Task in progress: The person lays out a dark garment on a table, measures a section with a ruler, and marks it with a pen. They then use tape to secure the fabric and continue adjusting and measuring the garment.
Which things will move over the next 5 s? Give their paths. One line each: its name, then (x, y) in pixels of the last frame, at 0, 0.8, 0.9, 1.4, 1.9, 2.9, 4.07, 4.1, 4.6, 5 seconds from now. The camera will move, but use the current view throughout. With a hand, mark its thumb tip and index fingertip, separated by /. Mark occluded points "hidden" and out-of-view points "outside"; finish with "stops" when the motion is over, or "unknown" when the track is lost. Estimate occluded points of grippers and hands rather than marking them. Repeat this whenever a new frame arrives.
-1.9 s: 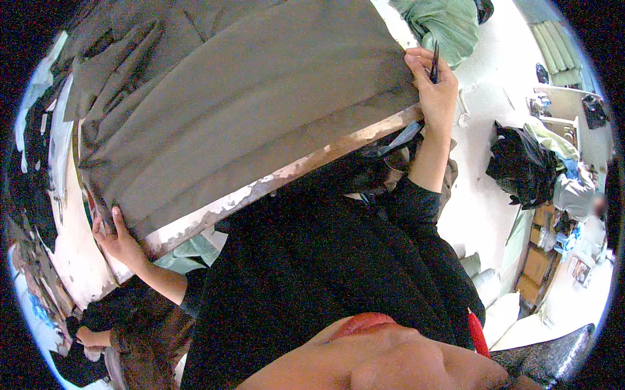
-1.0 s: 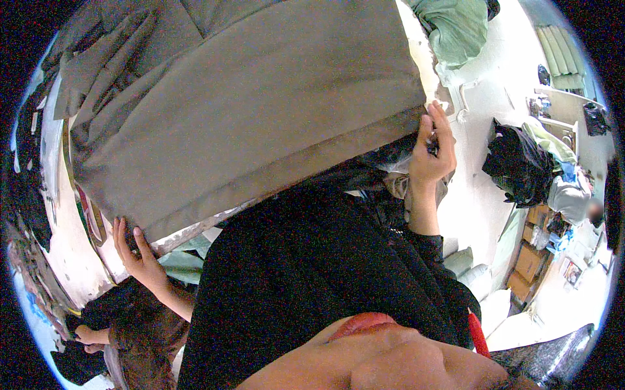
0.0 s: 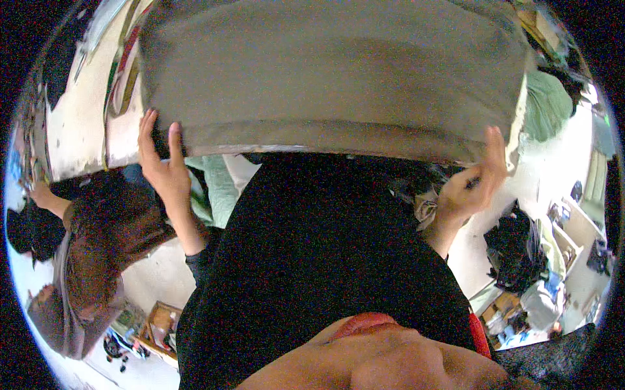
dark olive-gray garment: (327, 68) (305, 58) (309, 54) (313, 45) (335, 50) (370, 56) (354, 35) stops
blue thread snips: (473, 182) (480, 170) (481, 168) (484, 161) hidden hidden (474, 286) (480, 279) (480, 174) (497, 163)
multicolored measuring tape: (122, 68) (122, 68) (122, 68) (122, 68) (122, 68) (122, 68) (122, 68) (122, 68) (133, 34) (204, 28)
left hand: (172, 125)/(155, 112) (187, 119)/(157, 104) (185, 112)/(154, 98) (181, 107)/(148, 92) (175, 108)/(146, 91) (168, 107)/(141, 92) (105, 236)/(128, 227) (122, 252)/(146, 241) (140, 37)/(121, 33) unknown
right hand: (483, 166)/(494, 132) (466, 168)/(476, 126) (469, 164)/(476, 118) (483, 155)/(487, 115) (484, 159)/(486, 133) (480, 163)/(485, 139) (449, 314)/(445, 308) (451, 308)/(448, 302) (437, 186)/(425, 172) (467, 136)/(451, 126)

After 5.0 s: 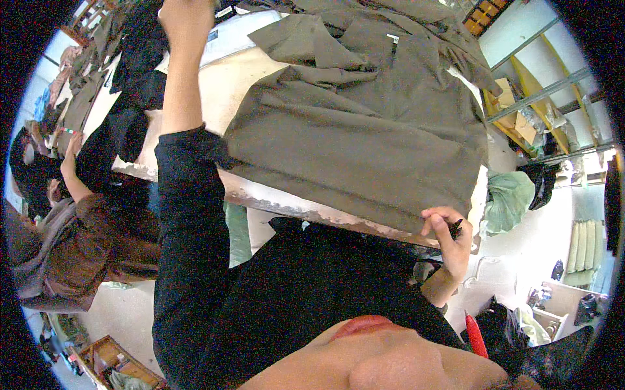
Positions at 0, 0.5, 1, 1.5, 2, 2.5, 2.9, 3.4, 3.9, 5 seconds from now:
blue thread snips: (454, 229) (473, 246) (502, 241) (478, 234) (453, 248) (459, 257) (465, 254) (443, 245) (417, 233) (445, 240)
multicolored measuring tape: (288, 119) (382, 180) (388, 175) (373, 168) (340, 162) (365, 202) (364, 205) (375, 206) (370, 206) (384, 203)
left hand: outside (389, 204)/(400, 181) (356, 162)/(360, 150) (321, 135)/(321, 104) (381, 189)/(392, 184) (347, 201)/(368, 197) (351, 211)/(368, 201) (381, 211)/(392, 193) (386, 204)/(396, 190) (377, 204)/(389, 195)
right hand: (435, 215)/(426, 213) (470, 216)/(474, 208) (499, 223)/(503, 219) (474, 219)/(471, 218) (445, 236)/(457, 219) (454, 254)/(456, 236) (453, 247)/(462, 236) (415, 222)/(425, 213) (408, 225)/(411, 202) (442, 240)/(443, 217)

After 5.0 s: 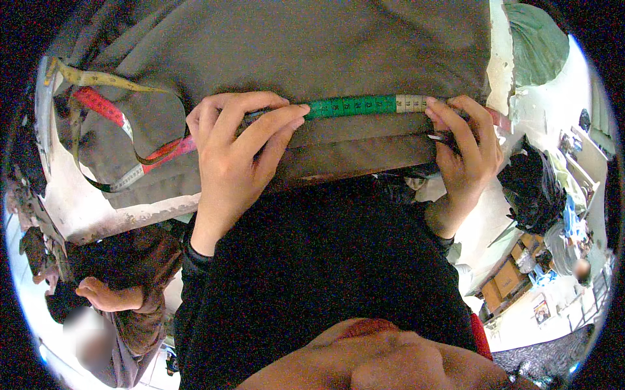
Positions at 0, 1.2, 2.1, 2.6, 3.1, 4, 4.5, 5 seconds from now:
blue thread snips: (445, 139) (483, 141) (491, 137) (495, 138) (497, 134) (503, 134) stops
left hand: (292, 126)/(300, 107) (278, 129)/(294, 114) (272, 131)/(303, 112) (272, 132)/(304, 114) (270, 130)/(302, 114) (279, 133)/(310, 121) (272, 133)/(306, 116) (268, 134)/(302, 119)
right hand: (442, 133)/(433, 101) (467, 118)/(477, 109) (475, 118)/(479, 107) (474, 113)/(484, 108) (480, 112)/(490, 105) (485, 110)/(497, 105) stops

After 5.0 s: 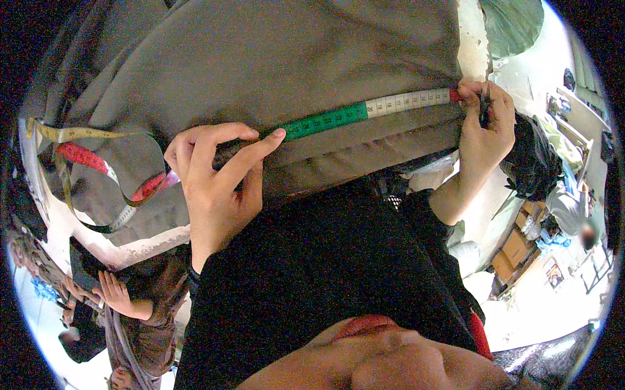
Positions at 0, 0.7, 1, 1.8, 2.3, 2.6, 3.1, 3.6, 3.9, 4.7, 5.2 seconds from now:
dark olive-gray garment: (269, 73) (269, 73) (269, 73) (269, 73) (269, 73) (269, 73) (231, 60) (210, 89) (205, 77) (149, 103) (151, 114)
blue thread snips: (484, 109) (481, 110) (482, 110) (469, 95) (380, 228) (350, 245) (454, 80) (433, 82) (487, 98) (392, 62) (403, 66)
multicolored measuring tape: (283, 133) (281, 132) (281, 132) (267, 129) (173, 181) (137, 164) (74, 225) stops
left hand: (247, 154)/(276, 136) (247, 154)/(275, 136) (248, 155)/(276, 136) (244, 148)/(264, 133) (309, 193)/(340, 173) (155, 188)/(142, 168) (161, 164)/(121, 137) (218, 232)/(217, 221) (279, 112)/(332, 92) (177, 139)/(210, 178) (192, 149)/(231, 148)
right hand: (464, 94)/(476, 85) (463, 97)/(476, 85) (464, 98)/(475, 85) (462, 88)/(472, 77) (349, 267)/(352, 267) (307, 255)/(297, 253) (439, 68)/(454, 63) (397, 52)/(405, 45) (451, 61)/(444, 50) (365, 13)/(343, 21) (377, 15)/(354, 20)

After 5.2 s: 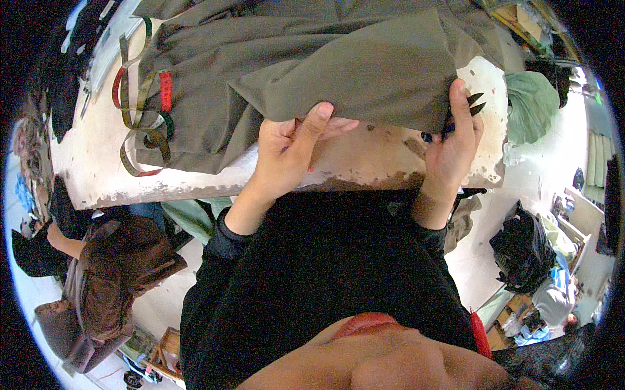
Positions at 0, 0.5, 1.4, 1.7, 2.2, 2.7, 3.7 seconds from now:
dark olive-gray garment: (322, 63) (320, 50) (320, 50) (320, 50) (320, 50) (320, 50) (350, 60)
blue thread snips: (461, 115) (463, 134) (461, 113) (455, 110) (453, 107) (462, 118) (462, 118)
roll of masking tape: hidden hidden hidden hidden hidden (166, 60) (251, 80)
left hand: (319, 108)/(337, 127) (327, 126)/(338, 103) outside outside (153, 39)/(150, 37) (161, 69)/(151, 45) (268, 98)/(251, 62)
right hand: (457, 83)/(443, 82) (438, 105)/(459, 90) (442, 94)/(453, 86) (439, 93)/(447, 86) (436, 93)/(462, 86) (350, 135)/(380, 96) (409, 143)/(422, 125)

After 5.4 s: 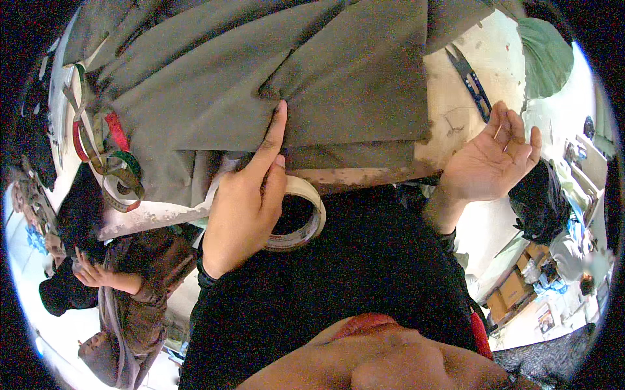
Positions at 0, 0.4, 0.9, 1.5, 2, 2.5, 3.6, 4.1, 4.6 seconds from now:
dark olive-gray garment: (269, 78) (269, 78) (269, 78) (268, 54) (268, 30) (275, 34) (277, 32) (274, 33) (264, 40)
roll of masking tape: (288, 213) (288, 212) (247, 227) (204, 156) (213, 182) (212, 179) (212, 181) (211, 185) (177, 198)
left hand: (281, 163)/(282, 110) (266, 164)/(272, 114) (212, 212)/(193, 162) (212, 73)/(205, 109) (193, 97)/(198, 69) (189, 101)/(171, 65) (191, 108)/(169, 71) (190, 115)/(167, 78) (128, 161)/(84, 122)
right hand: (526, 148)/(533, 114) (531, 168)/(535, 143) (533, 157)/(525, 133) (418, 86)/(440, 87) (464, 57)/(463, 43) (447, 66)/(477, 24) (445, 65)/(482, 22) (442, 65)/(472, 21) (493, 95)/(527, 75)

